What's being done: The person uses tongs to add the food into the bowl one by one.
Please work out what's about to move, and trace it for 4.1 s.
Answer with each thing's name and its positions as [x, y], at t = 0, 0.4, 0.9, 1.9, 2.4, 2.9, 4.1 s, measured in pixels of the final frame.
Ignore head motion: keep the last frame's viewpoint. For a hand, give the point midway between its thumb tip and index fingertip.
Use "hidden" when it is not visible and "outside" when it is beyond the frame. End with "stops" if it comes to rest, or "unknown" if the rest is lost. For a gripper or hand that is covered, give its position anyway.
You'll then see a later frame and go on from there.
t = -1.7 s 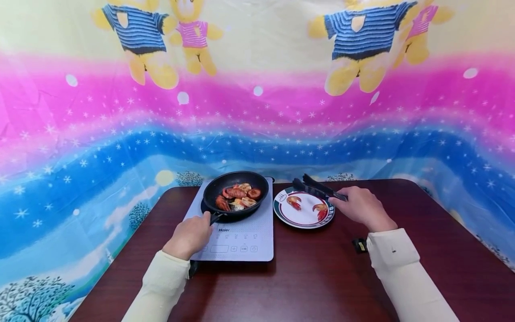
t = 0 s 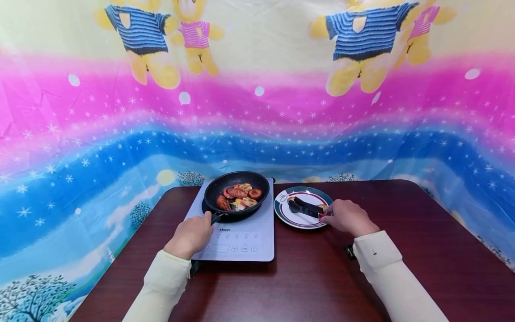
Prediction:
black kitchen tongs: [310, 208] [311, 208] [310, 207] [311, 206] [315, 198] [307, 188] [251, 195]
red-orange seafood piece: [291, 201] [290, 202] [290, 201] [289, 200] [292, 191] [284, 179] [228, 194]
right hand: [326, 221] [327, 221] [327, 219] [328, 215] [332, 207] [327, 197] [268, 200]

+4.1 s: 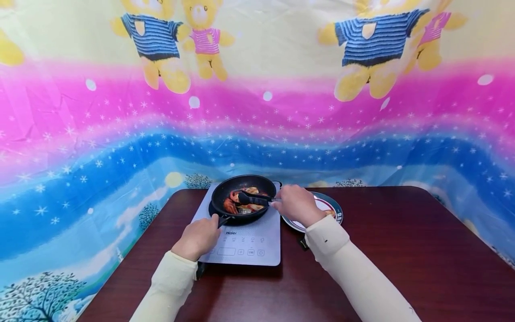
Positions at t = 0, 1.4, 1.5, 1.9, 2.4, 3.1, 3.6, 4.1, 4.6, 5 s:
black kitchen tongs: [258, 199] [263, 198] [267, 196] [306, 189] [336, 198] [344, 214] stops
red-orange seafood piece: [329, 213] [329, 213] [329, 213] [329, 213] [329, 213] [329, 213] [321, 216] [315, 216] stops
right hand: [275, 204] [282, 203] [289, 201] [323, 197] [356, 207] [366, 224] [359, 225] [359, 231] stops

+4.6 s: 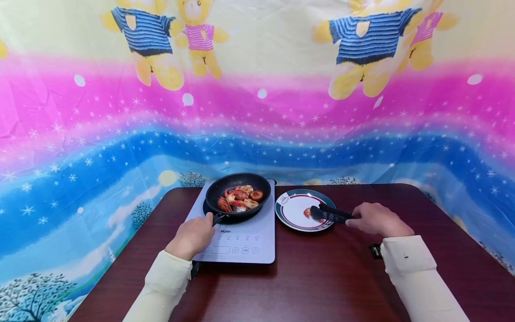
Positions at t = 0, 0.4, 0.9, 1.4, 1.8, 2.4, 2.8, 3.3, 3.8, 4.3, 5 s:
black kitchen tongs: [333, 214] [335, 213] [335, 213] [334, 210] [333, 208] [324, 189] [290, 177] [267, 183] [260, 181] [257, 179] [264, 184]
red-orange seafood piece: [310, 213] [311, 212] [311, 212] [311, 210] [310, 209] [299, 186] [265, 175] [246, 189] [242, 189] stops
right hand: [353, 226] [353, 227] [353, 223] [353, 221] [351, 219] [342, 198] [307, 185] [280, 190] [272, 192] [270, 191] [279, 198]

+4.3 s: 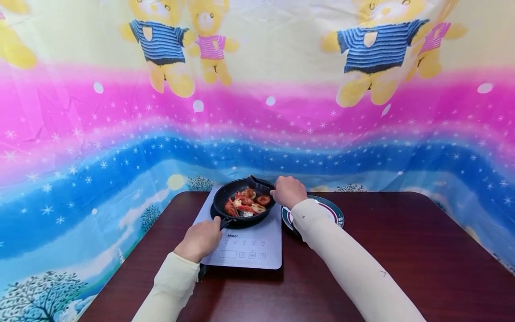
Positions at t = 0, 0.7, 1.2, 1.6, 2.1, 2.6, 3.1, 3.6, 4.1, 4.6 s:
black kitchen tongs: [264, 184] [271, 189] [268, 191] [271, 187] [300, 184] [336, 202] [351, 220] [351, 226] stops
right hand: [277, 196] [286, 203] [280, 202] [284, 201] [316, 196] [355, 218] [371, 234] [372, 239] [374, 246] [374, 246]

